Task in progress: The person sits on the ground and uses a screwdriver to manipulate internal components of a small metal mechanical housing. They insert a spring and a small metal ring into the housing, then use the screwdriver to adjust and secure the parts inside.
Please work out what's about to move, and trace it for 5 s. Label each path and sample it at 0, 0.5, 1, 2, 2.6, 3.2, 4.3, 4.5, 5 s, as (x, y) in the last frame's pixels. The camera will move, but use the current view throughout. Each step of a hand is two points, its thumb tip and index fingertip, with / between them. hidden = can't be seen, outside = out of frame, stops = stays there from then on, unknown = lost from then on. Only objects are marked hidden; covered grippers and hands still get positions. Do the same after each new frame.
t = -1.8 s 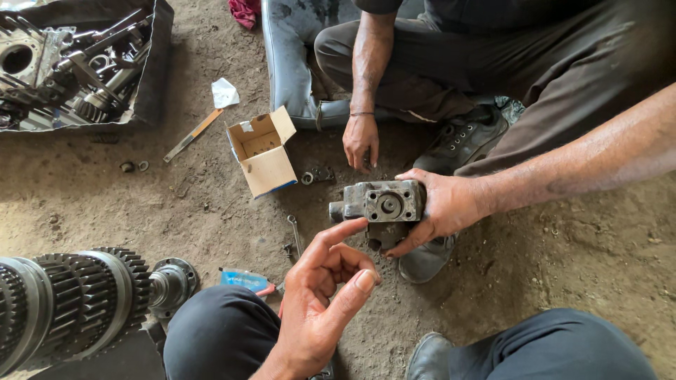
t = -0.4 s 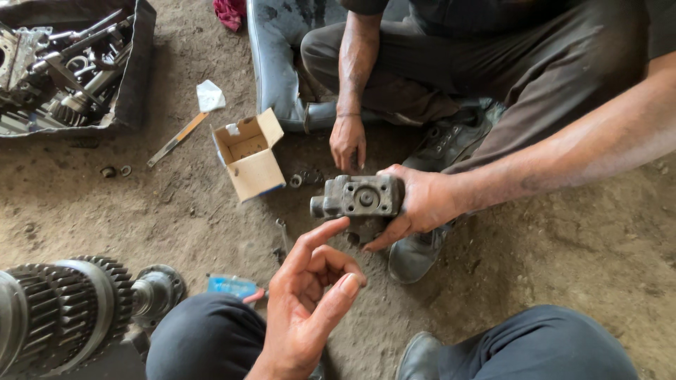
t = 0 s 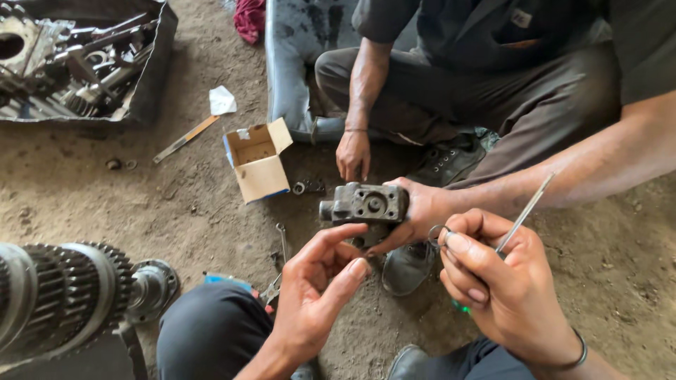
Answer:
green-handled screwdriver: (501, 251) (454, 254) (450, 259) (468, 297) (441, 293) hidden hidden (419, 214) (426, 239)
thin metal ring: (439, 235) (400, 245) (374, 248) hidden hidden hidden (297, 230) (294, 232) (258, 220)
coil spring: hidden hidden hidden (286, 243) hidden hidden (363, 187) (363, 190) (363, 194)
left hand: (360, 268)/(361, 231) (374, 266)/(372, 231) (363, 255)/(368, 259) (366, 285)/(374, 274) (304, 243)/(308, 251) (269, 217)/(272, 219) (287, 237)/(288, 240) (287, 237)/(286, 242) (246, 226)/(253, 230)
right hand: (456, 241)/(447, 244) (416, 250)/(412, 253) (403, 259)/(400, 238) (430, 284)/(425, 260) (398, 293)/(394, 272) (323, 290)/(326, 283) (394, 194)/(390, 166) (393, 201)/(385, 173) (383, 230)/(382, 198)

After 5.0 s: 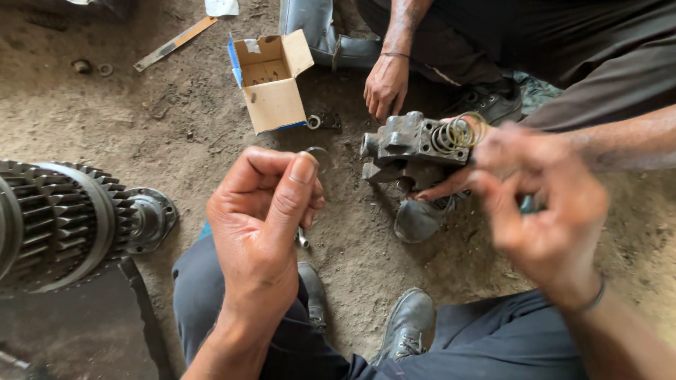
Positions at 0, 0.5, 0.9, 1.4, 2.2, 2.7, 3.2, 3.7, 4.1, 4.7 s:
green-handled screwdriver: (527, 202) (333, 123) (319, 124) (365, 137) (666, 223) (577, 171) (544, 169) (558, 176) (535, 226) (556, 203)
thin metal ring: (316, 158) (295, 142) (286, 129) (285, 109) (341, 140) (398, 171) (401, 170) (399, 175) (457, 202) (499, 176)
metal retainer cup: (314, 122) (314, 122) (331, 150) (356, 192) (570, 167) (521, 133) (497, 142) (494, 148) stops
left hand: (302, 166)/(307, 171) (281, 151)/(293, 156) (267, 135)/(285, 143) (268, 129)/(281, 136) (327, 155)/(336, 155) (386, 178)/(389, 175) (388, 178)/(392, 174) (387, 180)/(391, 177) (447, 202)/(448, 203) (466, 209)/(459, 192)
right hand: (459, 181)/(474, 142) (314, 129)/(329, 112) (306, 128)/(316, 117) (373, 202)/(356, 185) (575, 204)/(581, 152) (512, 155)/(538, 112) (491, 158)/(510, 116) (504, 160)/(524, 121) (485, 217)/(473, 191) (519, 226)/(526, 198)

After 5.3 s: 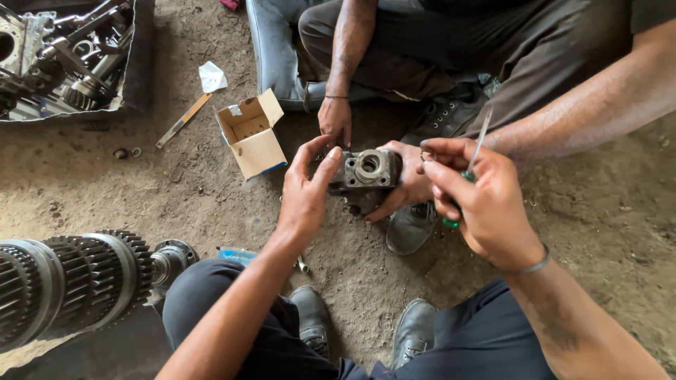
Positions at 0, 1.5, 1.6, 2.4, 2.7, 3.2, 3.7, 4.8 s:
green-handled screwdriver: (468, 174) (424, 172) (425, 169) (427, 157) (425, 160) (419, 161) (432, 166) (391, 204)
thin metal ring: (428, 156) (390, 174) (389, 172) hidden hidden hidden hidden hidden
coil spring: (368, 167) hidden hidden (371, 178) (372, 181) (377, 184) (381, 183) hidden
metal retainer cup: (371, 164) (380, 172) (380, 171) (382, 172) (383, 176) (387, 177) (387, 185) (385, 185)
metal mechanical housing: (361, 175) (367, 182) (368, 181) (365, 184) stops
left hand: (338, 152)/(331, 135) (371, 175)/(348, 156) (371, 174)/(349, 157) (368, 174)/(349, 159) (370, 177)/(350, 161) (373, 179)/(353, 162) (375, 185)/(355, 164) (377, 191)/(356, 169)
right hand: (432, 167)/(428, 152) (400, 174)/(402, 174) (399, 171)/(402, 171) (407, 157)/(408, 150) (399, 162)/(398, 162) (389, 164)/(387, 163) (403, 166)/(398, 160) (401, 215)/(392, 195)

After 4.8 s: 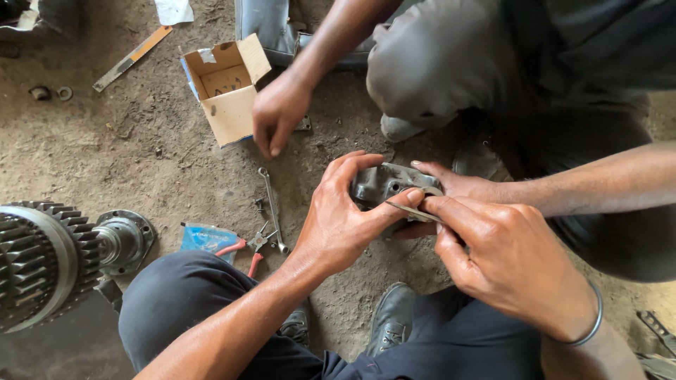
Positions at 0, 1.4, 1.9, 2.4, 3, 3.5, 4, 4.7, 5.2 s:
green-handled screwdriver: (428, 216) (448, 220) (474, 220) (473, 225) (474, 223) (527, 231) (544, 224) (504, 220) (501, 218)
metal retainer cup: (428, 196) (423, 193) (430, 205) (432, 212) (430, 214) (430, 212) (430, 209) (433, 214) (436, 211)
metal mechanical housing: (392, 186) (404, 189) (410, 199) (411, 205) (410, 206) (411, 200) stops
left hand: (415, 201)/(376, 160) (412, 202)/(391, 197) (413, 211)/(384, 190) (422, 233)/(394, 182) (421, 239)/(401, 180) (421, 227)/(394, 169) (423, 226)/(396, 184) (426, 230)/(396, 183) (428, 228)/(402, 183)
right hand: (441, 232)/(429, 204) (427, 234)/(428, 204) (437, 232)/(443, 182) (435, 241)/(450, 198) (439, 238)/(448, 197) (543, 258)/(523, 219) (575, 247)/(589, 215) (516, 220)/(576, 185) (507, 216)/(565, 191)

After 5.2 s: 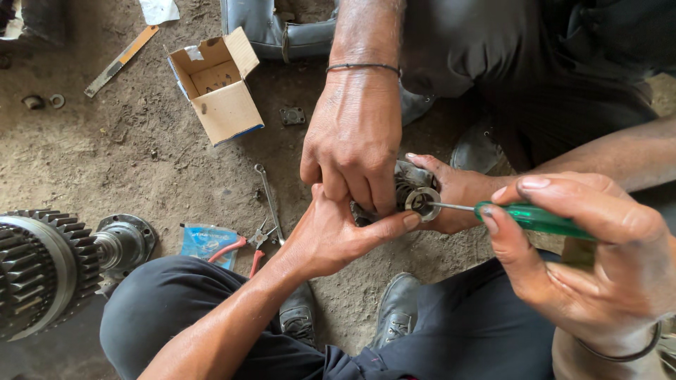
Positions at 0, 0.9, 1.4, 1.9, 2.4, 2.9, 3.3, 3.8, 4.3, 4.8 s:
green-handled screwdriver: (484, 211) (453, 198) (452, 202) (439, 202) (426, 202) (456, 183) (483, 225) (482, 233) stops
metal retainer cup: (423, 204) (413, 191) (414, 192) (412, 200) (410, 198) (414, 203) (418, 207) (421, 221) stops
metal mechanical housing: (399, 190) (396, 190) (392, 192) (394, 190) (385, 185) (380, 185) (374, 188) (383, 193) (389, 189) (413, 199)
left hand: (412, 223)/(388, 176) (405, 210)/(393, 186) (379, 232)/(375, 179) (416, 220)/(386, 156) (413, 214)/(372, 145) (412, 222)/(369, 152) (415, 222)/(339, 157) (410, 229)/(349, 164) (416, 226)/(362, 160) (418, 228)/(397, 185)
right hand: (490, 208)/(548, 181) (431, 214)/(419, 173) (428, 209)/(424, 180) (420, 219)/(415, 186) (423, 219)/(409, 179) (428, 198)/(411, 168) (429, 207)/(406, 184) (438, 218)/(417, 196) (436, 217)/(420, 197) (439, 212)/(420, 201)

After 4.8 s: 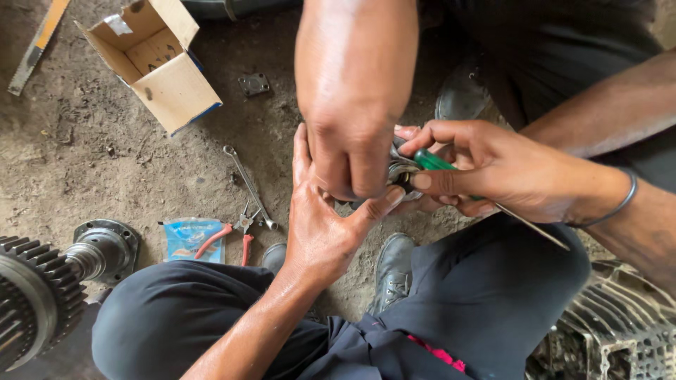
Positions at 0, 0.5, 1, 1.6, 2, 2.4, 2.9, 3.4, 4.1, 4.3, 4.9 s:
green-handled screwdriver: (481, 197) (489, 184) (435, 171) (446, 193) (441, 198) (437, 202) (544, 266) (545, 265) (438, 198) (424, 193) (422, 195)
coil spring: (398, 172) (402, 177) (389, 191) hidden hidden hidden hidden hidden hidden hidden hidden
metal retainer cup: (409, 183) (421, 182) (414, 200) hidden hidden hidden hidden hidden hidden hidden hidden
metal mechanical housing: (393, 164) (365, 184) (358, 190) (319, 166) (319, 156) (317, 154) hidden hidden (419, 237) (408, 228) (412, 238)
left hand: (403, 199)/(372, 149) (414, 206)/(351, 121) (413, 223)/(291, 151) (388, 236)/(310, 171) (371, 244)/(317, 173) (384, 240)/(344, 196) (374, 254)/(354, 217) (380, 251)/(362, 230) (383, 256)/(373, 240) (375, 248)/(371, 252) (384, 245)/(372, 238)
right hand: (425, 176)/(403, 160) (435, 177)/(403, 154) (430, 192)/(401, 164) (430, 211)/(421, 198) (411, 211)/(413, 203) (402, 221)/(392, 204) (406, 232)/(432, 233) (408, 225)/(430, 237) (411, 220)/(444, 229) (420, 214)/(439, 214) (406, 220)/(429, 219)

